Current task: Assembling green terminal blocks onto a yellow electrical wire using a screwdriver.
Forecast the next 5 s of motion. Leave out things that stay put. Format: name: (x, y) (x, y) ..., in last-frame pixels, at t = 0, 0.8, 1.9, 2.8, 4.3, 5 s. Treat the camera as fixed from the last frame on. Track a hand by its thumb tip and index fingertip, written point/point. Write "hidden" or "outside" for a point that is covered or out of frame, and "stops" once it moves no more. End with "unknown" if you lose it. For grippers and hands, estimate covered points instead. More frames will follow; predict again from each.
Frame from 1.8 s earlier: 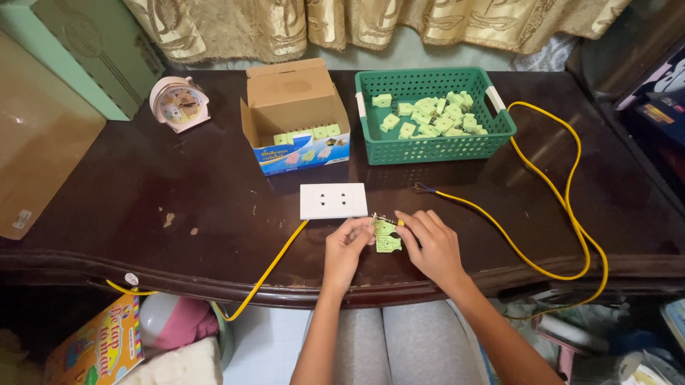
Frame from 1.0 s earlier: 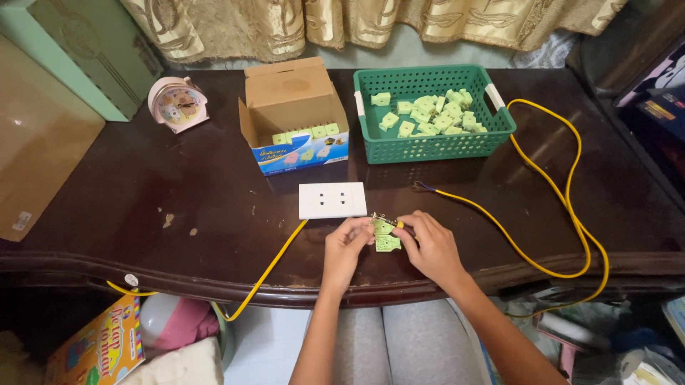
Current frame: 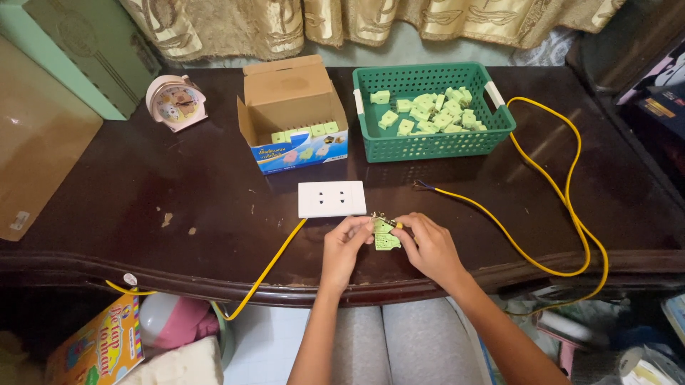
yellow and maroon screwdriver: (400, 226) (400, 228) (418, 216) (417, 215) (406, 219) (396, 222)
metal plug pin: (374, 217) (373, 219) (379, 234) stops
left hand: (371, 228)/(372, 220) (370, 228)/(372, 221) (376, 236)/(380, 231) (367, 241)/(376, 241) (370, 214)/(370, 209) (365, 213)/(363, 203)
right hand: (394, 231)/(397, 223) (396, 232)/(396, 225) (412, 212)/(412, 211) (411, 211)/(411, 210) (398, 223)/(402, 213) (391, 229)/(394, 216)

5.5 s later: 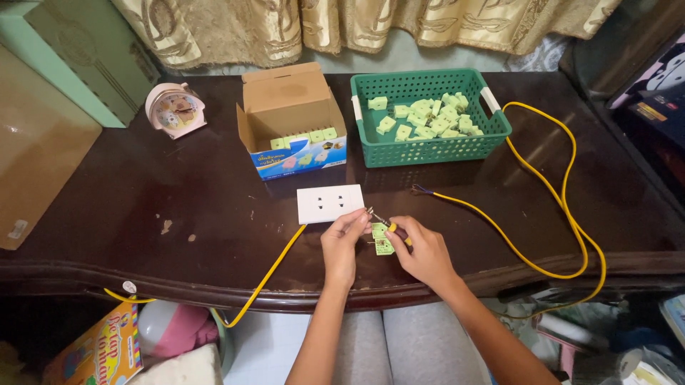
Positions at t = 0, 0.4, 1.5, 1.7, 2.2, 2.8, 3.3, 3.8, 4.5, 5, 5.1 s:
left hand: (365, 219)/(363, 210) (367, 220)/(366, 211) (372, 225)/(372, 216) stops
right hand: (389, 235)/(391, 223) (393, 226)/(390, 217) (395, 225)/(392, 218) (392, 232)/(396, 212) (391, 236)/(402, 224) (396, 226)/(393, 218) (390, 238)/(400, 222) (396, 224)/(390, 218) (391, 232)/(396, 225) (392, 232)/(397, 211) (390, 237)/(402, 213)

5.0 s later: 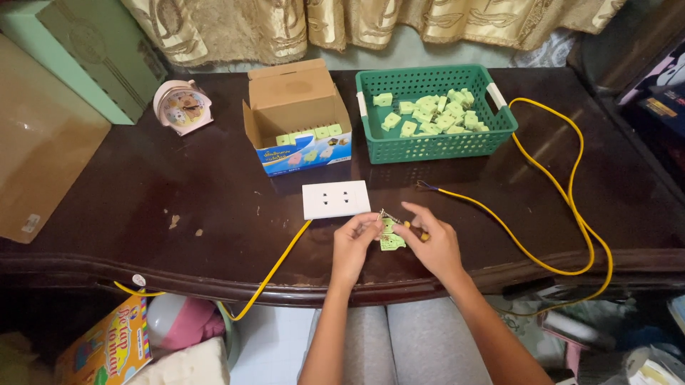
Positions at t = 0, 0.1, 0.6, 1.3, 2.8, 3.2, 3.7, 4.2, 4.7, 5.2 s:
right hand: (398, 228)/(403, 207) (396, 233)/(408, 208) (398, 226)/(399, 217) (396, 233)/(409, 221) (397, 226)/(402, 219) stops

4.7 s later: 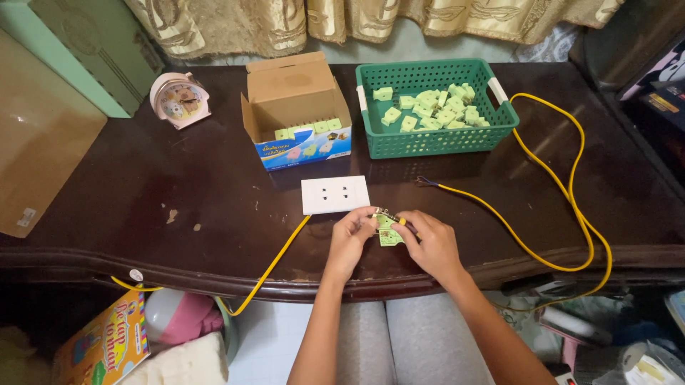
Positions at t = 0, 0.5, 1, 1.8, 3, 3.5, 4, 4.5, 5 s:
yellow and maroon screwdriver: (404, 222) (403, 222) (417, 214) (426, 211) (433, 222) stops
green plug base half: (390, 238) (390, 238) (390, 238) (390, 238) (390, 238) (385, 239) (388, 238) (397, 234) (408, 231)
green plug cover half: (385, 222) (385, 222) (385, 222) (385, 222) (396, 227) (384, 233) (388, 233) (397, 230) (407, 229)
metal plug pin: (379, 233) (379, 233) (379, 233) (379, 233) (379, 233) (374, 231) (376, 228) (392, 225) (402, 222)
metal plug pin: (375, 213) (376, 212) (382, 221) (381, 239) (373, 239) (372, 237) (373, 234) (388, 227) hidden
left hand: (376, 220)/(379, 210) (376, 221)/(378, 209) (379, 228)/(379, 216) (376, 246)/(382, 242) (382, 241)/(372, 223) (362, 229)/(358, 216) (360, 227)/(358, 216) (380, 225)/(380, 214) (388, 225)/(385, 215)
right hand: (395, 225)/(397, 218) (394, 225)/(398, 217) (404, 214)/(413, 205) (412, 212)/(426, 206) (393, 238)/(391, 232) (381, 244)/(381, 240) (381, 243)/(384, 236) (392, 239)/(400, 231) (408, 237)/(409, 222)

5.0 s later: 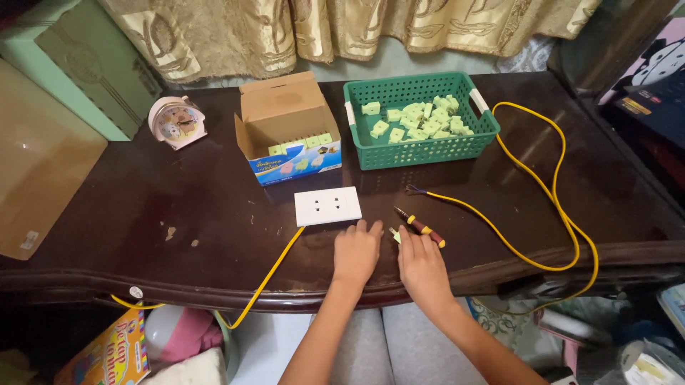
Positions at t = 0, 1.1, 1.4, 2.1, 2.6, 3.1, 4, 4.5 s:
green plug base half: (398, 238) (379, 239) (372, 238) (372, 237) (380, 224) (368, 218) (354, 221) (357, 221)
green plug cover half: (398, 236) (379, 237) (372, 236) (372, 234) (380, 222) (368, 216) (355, 219) (357, 219)
metal plug pin: (393, 230) (372, 223) (368, 222) (368, 220) (375, 211) (366, 207) (345, 206) (349, 207)
metal plug pin: hidden (366, 227) (361, 224) (373, 216) (382, 210) (369, 206) (352, 204) (356, 205)
left hand: (381, 234)/(378, 225) (379, 239)/(370, 240) (373, 236)/(364, 232) (372, 239)/(369, 225) (385, 242)/(381, 229) (373, 223)/(368, 215) (352, 225)/(355, 217) (355, 226)/(359, 219)
right hand: (400, 245)/(401, 230) (384, 238)/(377, 225) (380, 237)/(373, 224) (380, 236)/(373, 222) (387, 229)/(384, 219) (374, 238)/(371, 218) (372, 223)/(374, 224) (362, 222)/(361, 221)

